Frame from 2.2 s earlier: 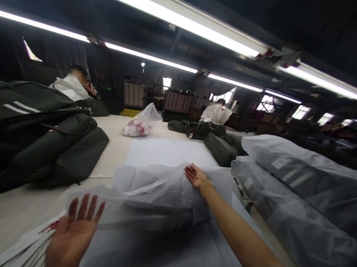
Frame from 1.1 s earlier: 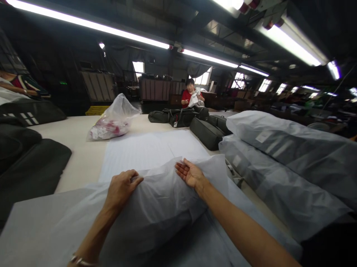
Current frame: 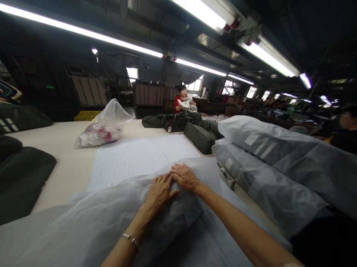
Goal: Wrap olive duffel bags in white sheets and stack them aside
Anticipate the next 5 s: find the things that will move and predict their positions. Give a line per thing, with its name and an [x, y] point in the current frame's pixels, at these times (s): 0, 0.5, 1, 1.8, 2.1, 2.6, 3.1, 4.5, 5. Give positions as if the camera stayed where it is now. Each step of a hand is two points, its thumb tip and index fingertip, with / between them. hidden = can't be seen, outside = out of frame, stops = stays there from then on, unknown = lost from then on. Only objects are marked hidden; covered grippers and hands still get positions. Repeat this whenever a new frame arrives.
duffel bag wrapped in white sheet: [128, 221] [138, 218] [151, 208] [176, 185] [174, 186] [170, 189] [168, 191] [169, 185] [169, 185]
left hand: [178, 190]/[174, 176] [174, 184]/[171, 173] [168, 170]/[160, 166] [176, 162]/[170, 166] [176, 163]/[171, 167] [175, 163]/[171, 167] [173, 165]/[171, 168] [183, 180]/[174, 170] [183, 180]/[170, 171]
right hand: [172, 175]/[171, 171] [191, 158]/[194, 155] [215, 183]/[214, 180] [217, 165]/[213, 167] [217, 165]/[216, 171] [209, 153]/[209, 158] [193, 166]/[187, 159] [232, 169]/[234, 171] [228, 172]/[230, 175]

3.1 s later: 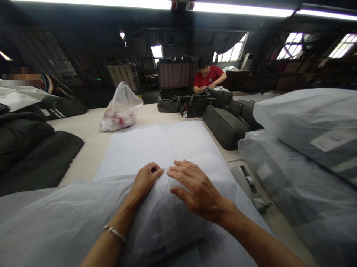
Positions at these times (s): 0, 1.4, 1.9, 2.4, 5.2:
duffel bag wrapped in white sheet: [128, 219] [144, 202] [144, 202] [144, 202] [81, 254]
left hand: [162, 170]/[160, 172] [170, 195]/[163, 176] [170, 195]/[159, 176] [169, 195]/[160, 176] [118, 204]/[119, 187]
right hand: [176, 188]/[170, 173] [266, 186]/[269, 190] [257, 185]/[260, 191] [271, 204]/[276, 210] [114, 200]/[115, 183]

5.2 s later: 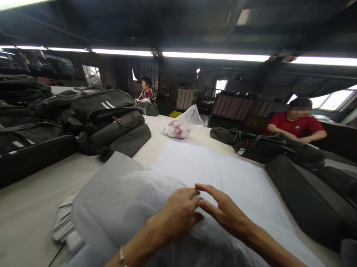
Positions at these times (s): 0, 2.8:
duffel bag wrapped in white sheet: [167, 226] [157, 216]
right hand: [198, 201]/[193, 186] [154, 178]/[156, 181]

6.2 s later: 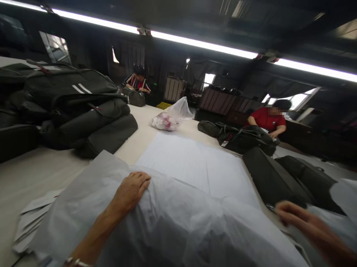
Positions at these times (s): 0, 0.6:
duffel bag wrapped in white sheet: [162, 222] [142, 200]
piece of clear tape: [271, 207] [152, 180]
right hand: [257, 201]/[263, 211] [152, 186]/[156, 183]

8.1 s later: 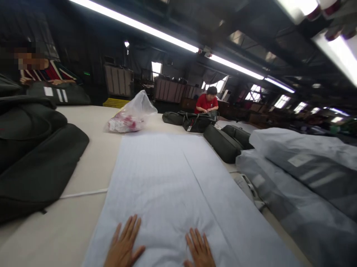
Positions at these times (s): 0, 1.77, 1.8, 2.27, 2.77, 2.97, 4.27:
white wrapping sheet: [170, 193] [170, 193] [170, 193] [170, 193] [170, 193] [165, 177] [166, 175]
left hand: [141, 246]/[141, 222] [180, 187]/[175, 176] [180, 189]/[176, 178] [181, 176]/[178, 169] [179, 170]/[179, 164] [179, 169]/[179, 165] [170, 160]/[170, 163]
right hand: [185, 256]/[185, 238] [199, 205]/[194, 201] [199, 205]/[194, 201] [190, 164]/[192, 159] [193, 164]/[191, 162] [191, 165]/[189, 164] [179, 161]/[180, 164]

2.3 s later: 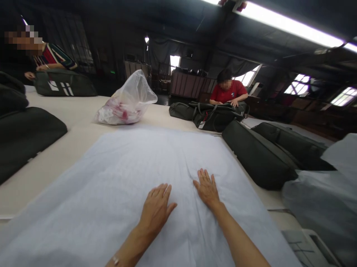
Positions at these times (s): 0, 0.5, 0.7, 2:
left hand: [173, 204]/[170, 188] [173, 188]/[174, 179] [172, 188]/[174, 180] [155, 173]/[155, 178]
right hand: [194, 180]/[198, 171] [198, 181]/[196, 176] [194, 183]/[192, 180] [173, 175]/[175, 179]

